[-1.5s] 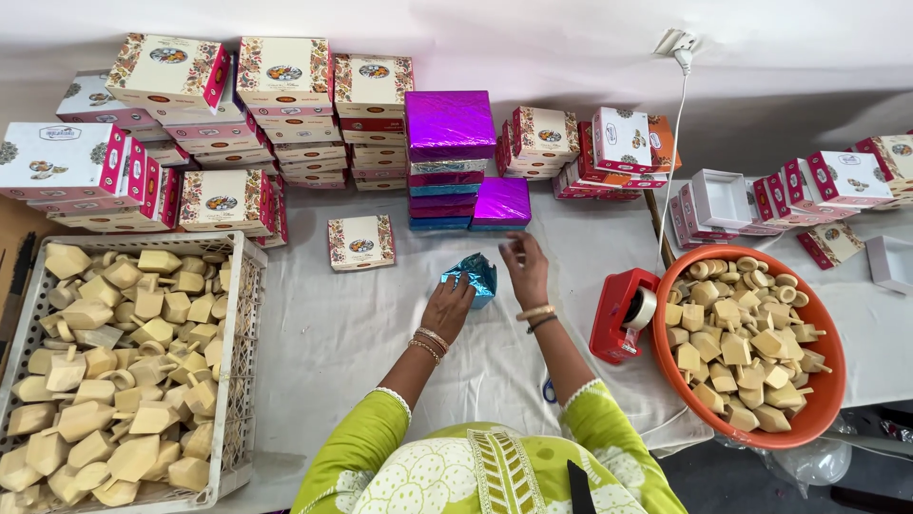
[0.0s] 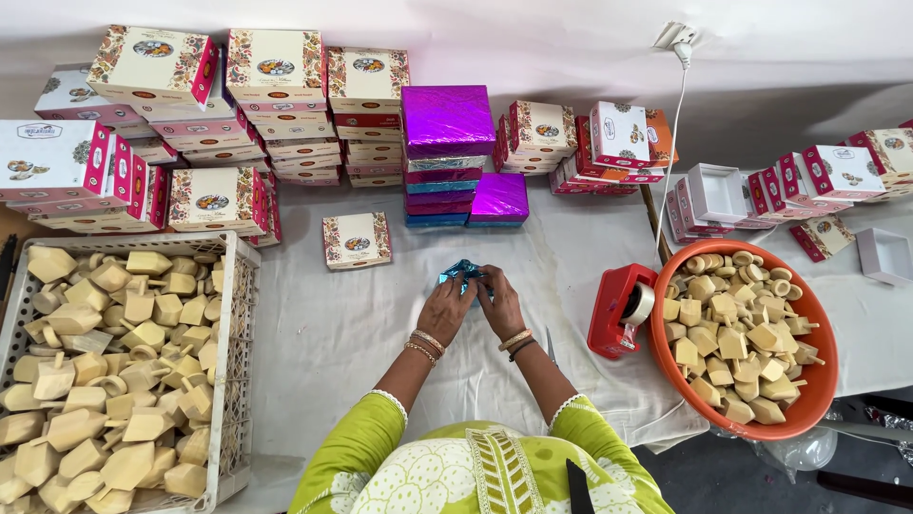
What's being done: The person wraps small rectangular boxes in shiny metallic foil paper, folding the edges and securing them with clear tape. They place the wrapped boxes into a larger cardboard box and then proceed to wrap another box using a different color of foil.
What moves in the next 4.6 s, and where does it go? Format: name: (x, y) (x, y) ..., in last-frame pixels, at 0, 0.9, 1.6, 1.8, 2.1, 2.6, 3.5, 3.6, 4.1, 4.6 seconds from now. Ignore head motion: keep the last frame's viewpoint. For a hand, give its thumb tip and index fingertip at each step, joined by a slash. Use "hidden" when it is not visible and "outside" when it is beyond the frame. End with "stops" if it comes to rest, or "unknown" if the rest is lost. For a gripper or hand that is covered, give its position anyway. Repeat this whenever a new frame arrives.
right hand: (478, 284)/(482, 267) (473, 289)/(478, 273) (481, 275)/(479, 251) (480, 268)/(474, 259) (466, 273)/(469, 253) (485, 271)/(463, 267) (467, 261)/(469, 258) (467, 260)/(467, 258) stops

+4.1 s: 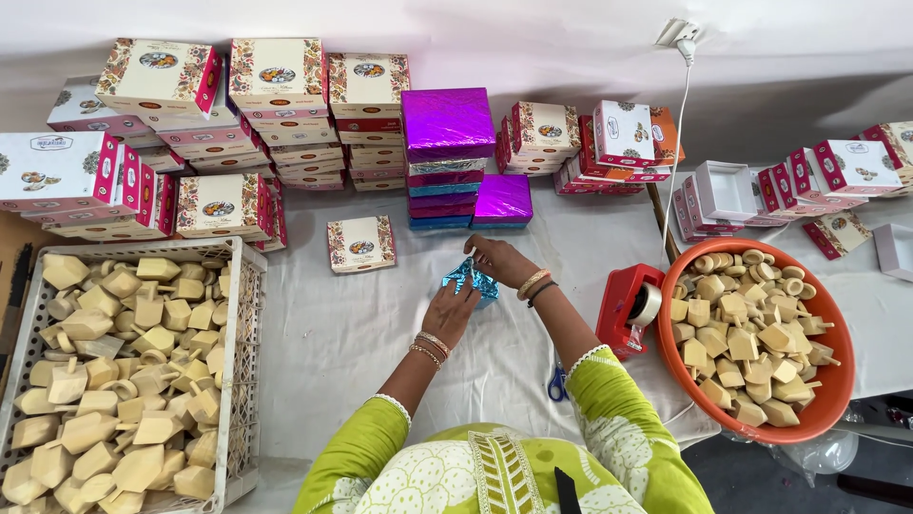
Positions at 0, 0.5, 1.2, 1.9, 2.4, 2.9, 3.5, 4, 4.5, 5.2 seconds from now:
left hand: (463, 305)/(473, 294) (462, 306)/(473, 293) (464, 303)/(470, 294) (460, 302)/(468, 287) (459, 273)/(452, 254) (457, 273)/(463, 265) (466, 274)/(468, 266) (459, 274)/(465, 270) (467, 280)/(465, 269) (467, 282)/(465, 276)
right hand: (476, 265)/(469, 251) (473, 260)/(469, 254) (492, 282)/(493, 272) (480, 277)/(489, 257) (478, 280)/(481, 261) (484, 280)/(480, 270) (482, 277)/(483, 266) (484, 280)/(481, 275) (477, 281)/(484, 266) (476, 286)/(479, 275)

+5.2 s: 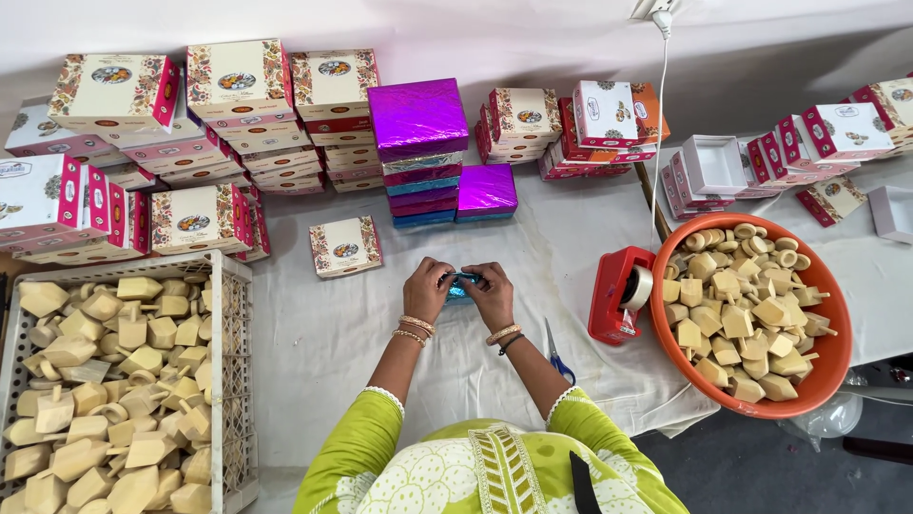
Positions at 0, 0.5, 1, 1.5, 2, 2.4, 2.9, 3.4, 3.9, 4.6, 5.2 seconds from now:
left hand: (453, 277)/(451, 271) (447, 288)/(450, 286) (446, 300)/(449, 294) (452, 302)/(460, 270) (445, 302)/(462, 280) (452, 309)/(459, 278) (435, 303)/(460, 278) (434, 301)/(457, 273) (435, 303)/(458, 276) stops
right hand: (463, 281)/(465, 269) (471, 288)/(468, 283) (465, 300)/(462, 287) (466, 300)/(461, 287) (518, 301)/(524, 287) (641, 333)/(648, 328) (626, 321)/(634, 324) (632, 321)/(633, 321) (625, 333)/(625, 334) (624, 331)/(626, 332) (486, 297)/(490, 295)

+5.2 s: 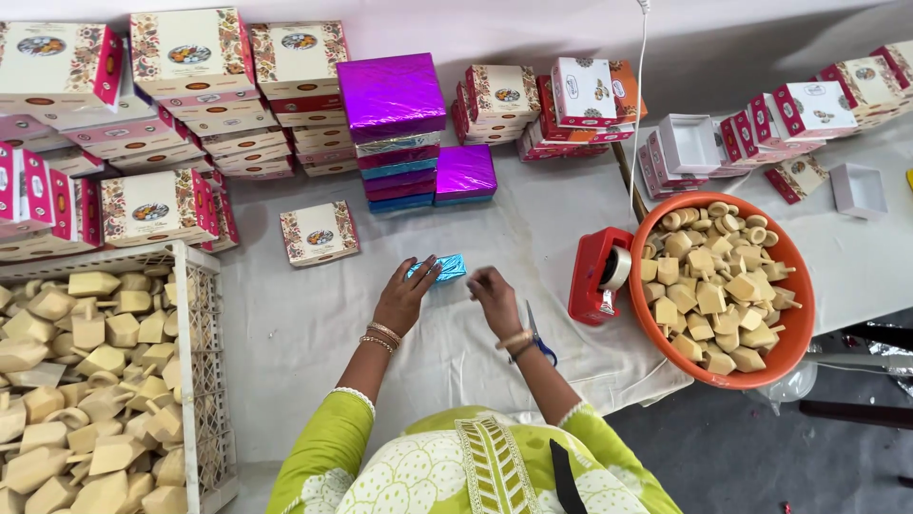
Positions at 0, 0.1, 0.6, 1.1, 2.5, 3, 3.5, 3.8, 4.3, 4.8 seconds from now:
left hand: (415, 288)/(439, 264) (414, 288)/(439, 266) (415, 289)/(436, 268) (417, 288)/(428, 271) (426, 285)/(425, 270) (425, 285)/(426, 269) (425, 285)/(426, 270) (424, 285)/(424, 272) stops
right hand: (471, 281)/(474, 278) (457, 269)/(460, 266) (447, 266)/(453, 260) (448, 266)/(463, 253) (610, 298)/(613, 301) (613, 301)/(613, 303) (605, 313)/(612, 317) stops

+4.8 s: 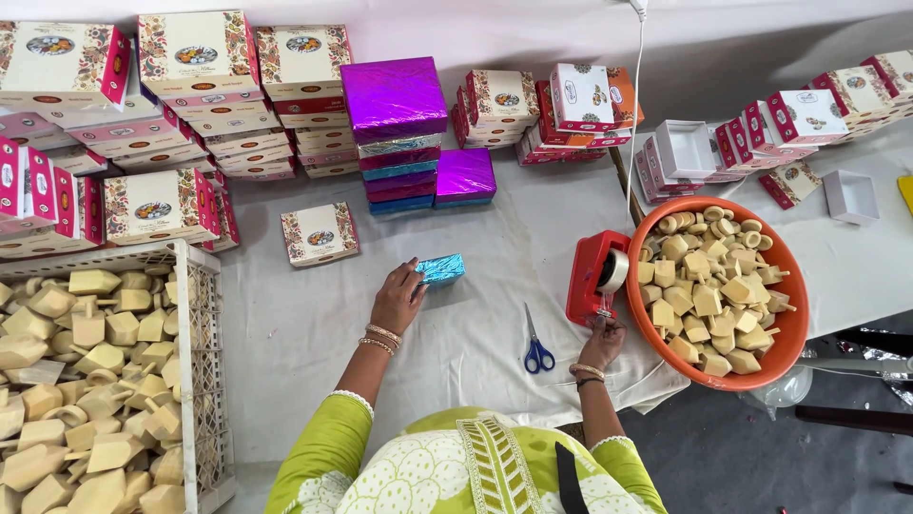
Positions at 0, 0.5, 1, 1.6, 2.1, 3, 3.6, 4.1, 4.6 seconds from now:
small box wrapped in blue foil: (439, 270) (441, 271) (441, 267) (440, 268) (426, 272) (426, 272) (442, 276) (462, 292) (469, 311)
left hand: (424, 286)/(421, 275) (424, 288)/(422, 276) (425, 285)/(422, 274) (426, 285)/(423, 275) (424, 287)/(421, 275) (420, 288)/(430, 272) (427, 296)/(430, 267) (461, 327)/(467, 303) (437, 304)/(433, 287)
right hand: (602, 315)/(607, 319) (602, 315)/(606, 320) (600, 316)/(605, 321) (541, 310)/(544, 308) (433, 271)/(435, 268) (435, 261)/(442, 256) (502, 285)/(500, 285) (498, 302)/(475, 303) (488, 321)/(479, 304)

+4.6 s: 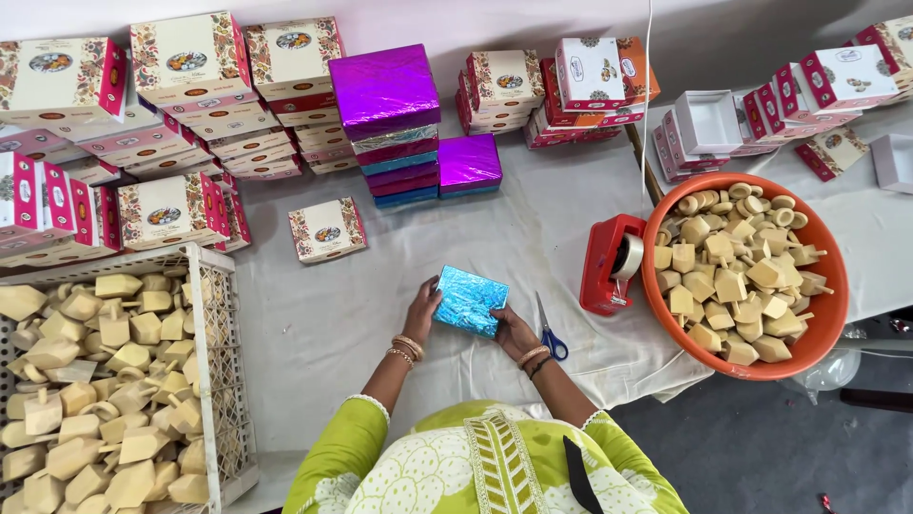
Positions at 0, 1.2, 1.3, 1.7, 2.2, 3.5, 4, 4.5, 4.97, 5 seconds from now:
small box wrapped in blue foil: (469, 301) (473, 149) (471, 148) (468, 155) (460, 152) stops
small cream floral box: (327, 230) (327, 230) (327, 230) (327, 230) (327, 230) (327, 230) (327, 230) (333, 252) (418, 287) (419, 288)
wooden spinning top: hidden hidden hidden hidden hidden hidden (19, 405) (284, 389) (397, 339) (399, 336)
left hand: (440, 294)/(438, 277) (430, 335)/(429, 306) (430, 336)/(428, 306) (429, 338)/(429, 306) (425, 336)/(423, 304) (82, 397)/(16, 400) (49, 407)/(2, 417) (269, 395)/(273, 378) (390, 318)/(395, 306) (394, 315)/(398, 304)
right hand: (492, 310)/(484, 293) (493, 163)/(501, 145) (489, 160)/(495, 145) (490, 171)/(495, 156) (501, 234)/(508, 212) (475, 316)/(471, 308) (388, 248)/(391, 233) (370, 250)/(379, 237) (451, 297)/(460, 267) (450, 300)/(459, 267)

